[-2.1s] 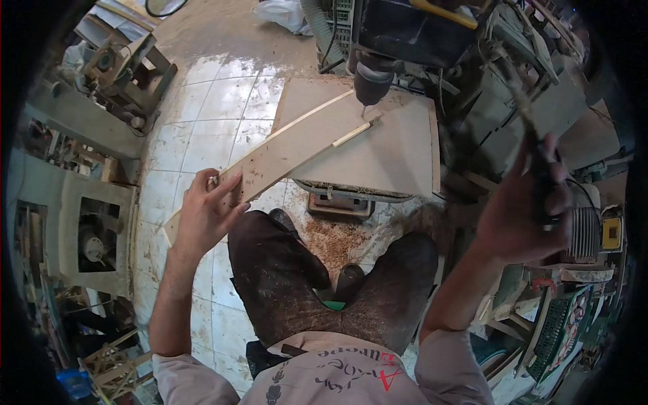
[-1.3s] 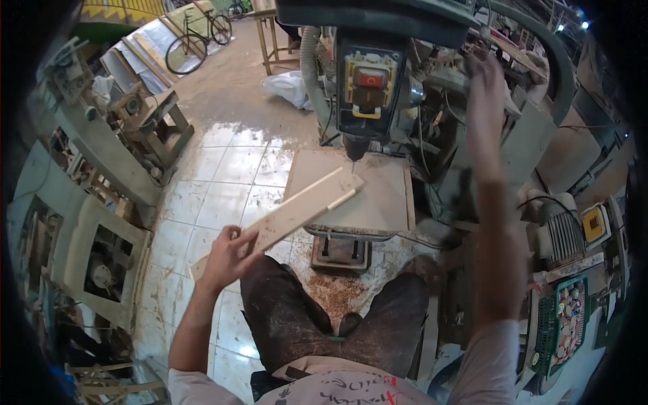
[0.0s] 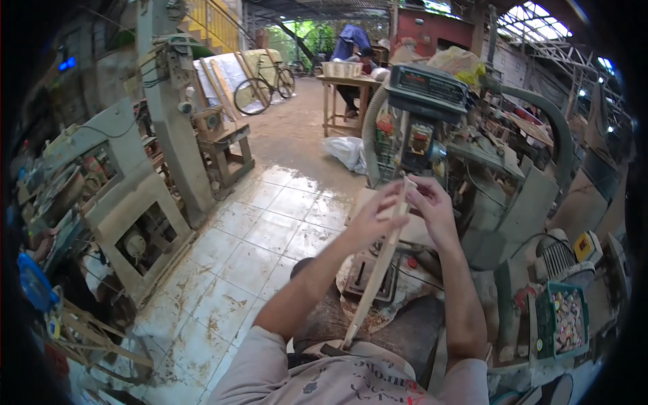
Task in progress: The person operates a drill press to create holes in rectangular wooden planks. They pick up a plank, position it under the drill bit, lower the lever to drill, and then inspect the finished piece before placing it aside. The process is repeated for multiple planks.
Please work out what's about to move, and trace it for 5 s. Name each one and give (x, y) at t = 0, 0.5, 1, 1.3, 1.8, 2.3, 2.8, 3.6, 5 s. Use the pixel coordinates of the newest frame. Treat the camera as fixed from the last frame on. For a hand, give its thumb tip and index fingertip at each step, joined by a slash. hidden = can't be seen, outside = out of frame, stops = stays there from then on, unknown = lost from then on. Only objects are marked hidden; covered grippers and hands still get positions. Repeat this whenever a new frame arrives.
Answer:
wooden drilling jig with edge strips: (381, 261) (361, 258) (327, 238) (348, 236) (355, 235) (365, 249) (367, 257) (345, 247) (357, 228)
rectangular wooden plank: (387, 255) (404, 268) (500, 301) (470, 339) (442, 358) (441, 360) (442, 357) (448, 361) (448, 361)
rectangular wooden plank: hidden outside outside outside outside outside outside outside (482, 307)
left hand: (405, 221)/(398, 182) (374, 198)/(369, 168) (322, 170)/(317, 143) (356, 177)/(345, 138) (369, 212)/(375, 160) (378, 227)/(386, 172) (382, 232)/(387, 177) (352, 225)/(354, 182) (320, 228)/(309, 176)
right hand: (411, 192)/(410, 179) (442, 201)/(442, 194) (552, 323)/(564, 312) (492, 373)/(502, 374) (432, 404)/(436, 402) outside/(435, 404) (429, 402)/(435, 399) outside (483, 341)/(469, 333)

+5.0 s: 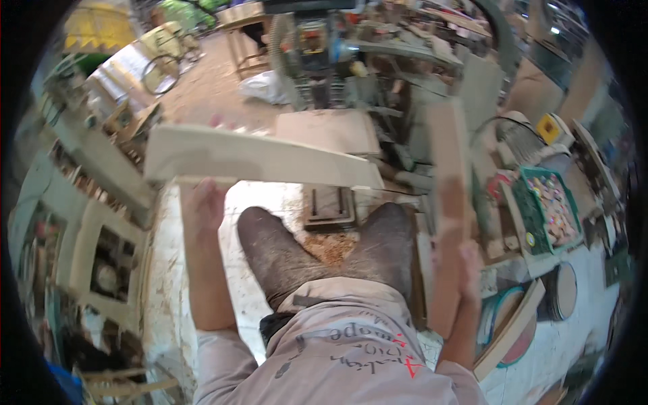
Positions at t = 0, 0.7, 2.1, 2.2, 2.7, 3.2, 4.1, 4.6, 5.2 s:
wooden drilling jig with edge strips: (261, 159) (344, 214) (368, 223) (348, 206) (335, 199) (336, 204) (339, 214) (338, 217) (337, 221)
rectangular wooden plank: (450, 213) (412, 179) (371, 169) (371, 170) (341, 192) (344, 196) stops
left hand: (210, 176)/(193, 125) (353, 244)/(341, 217) (316, 132)/(365, 131) (298, 143)/(344, 138) (298, 159)/(334, 151) (298, 159)/(338, 151) (333, 168)/(347, 160) stops
right hand: (465, 246)/(447, 240) (409, 192)/(393, 187) (410, 225)/(396, 213) (403, 222)/(392, 206) (361, 245)/(367, 217) (360, 244)/(366, 214) (359, 249)/(368, 220) (359, 254)/(369, 222) (358, 250)/(376, 217)

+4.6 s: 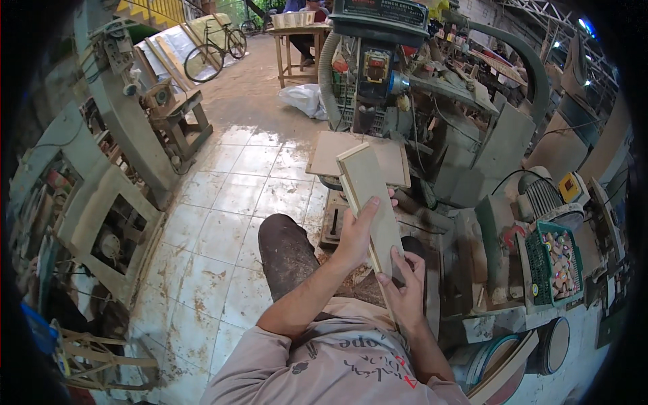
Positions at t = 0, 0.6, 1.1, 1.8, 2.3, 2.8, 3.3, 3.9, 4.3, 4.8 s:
wooden drilling jig with edge strips: (369, 241) (367, 245) (378, 215) (377, 220) (337, 239) (326, 236) (333, 226) (335, 234) (338, 237) (354, 257)
rectangular wooden plank: (380, 225) (378, 227) (362, 237) (363, 238) (356, 229) (346, 227) (351, 214) (350, 222) (356, 226) (358, 240)
left hand: (376, 200)/(387, 191) (373, 197)/(384, 188) (359, 216)/(375, 196) (357, 222)/(370, 198) (339, 194)/(338, 156) (320, 189)/(302, 142) (325, 179)/(280, 126) (317, 186)/(285, 139) (323, 190)/(295, 141) (261, 196)/(259, 173)
right hand: (379, 279)/(395, 252) (379, 276)/(401, 248) (396, 277)/(395, 268) (396, 280)/(395, 272) (410, 293)/(410, 290) (412, 290)/(412, 292) (417, 284)/(404, 278) (403, 280)/(389, 282) (403, 287)/(387, 288) (452, 276)/(455, 272)

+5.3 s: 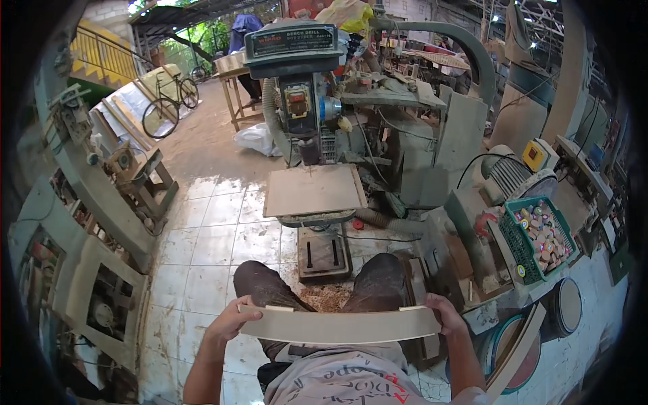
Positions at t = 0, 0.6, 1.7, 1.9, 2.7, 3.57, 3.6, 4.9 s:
wooden drilling jig with edge strips: (339, 338) (336, 341) (233, 300) (229, 301) (268, 315) (248, 279) (249, 275) (293, 196)
rectangular wooden plank: (339, 326) (336, 327) (239, 282) (239, 287) (275, 292) (261, 258) (264, 258) hidden
left hand: (261, 314)/(253, 309) (266, 317)/(257, 315) (138, 256)/(134, 232) (134, 275)/(132, 243) (135, 339)/(127, 294) (175, 245)/(173, 223) (189, 237)/(186, 219) (285, 235)/(286, 190)
right hand: (427, 301)/(427, 306) (417, 294)/(416, 302) (371, 298)/(362, 315) (373, 298)/(362, 315) (373, 299)/(368, 296) (379, 288)/(366, 302) (382, 287)/(368, 302) (348, 196)/(334, 180)

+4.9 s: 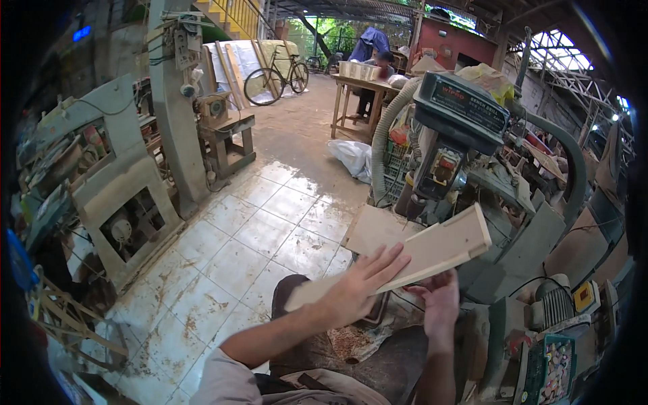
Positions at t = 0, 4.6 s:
wooden drilling jig with edge strips: (405, 259) (344, 232)
drill press feed lever: (523, 63) (490, 187)
left hand: (374, 288)/(405, 253) (325, 237)/(359, 236)
right hand: (452, 284)/(439, 258) (534, 189)/(521, 177)

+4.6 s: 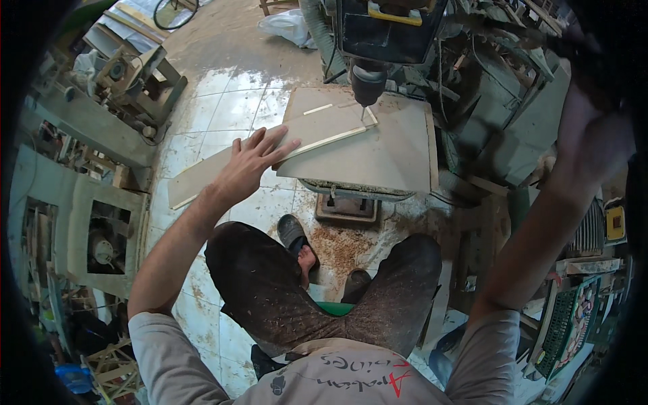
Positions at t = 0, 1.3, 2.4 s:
wooden drilling jig with edge strips: (273, 147) (270, 150) (339, 212)
drill press feed lever: (552, 46) outside hidden
left hand: (250, 164)/(297, 144) (251, 167)/(296, 144) (335, 212)/(321, 158)

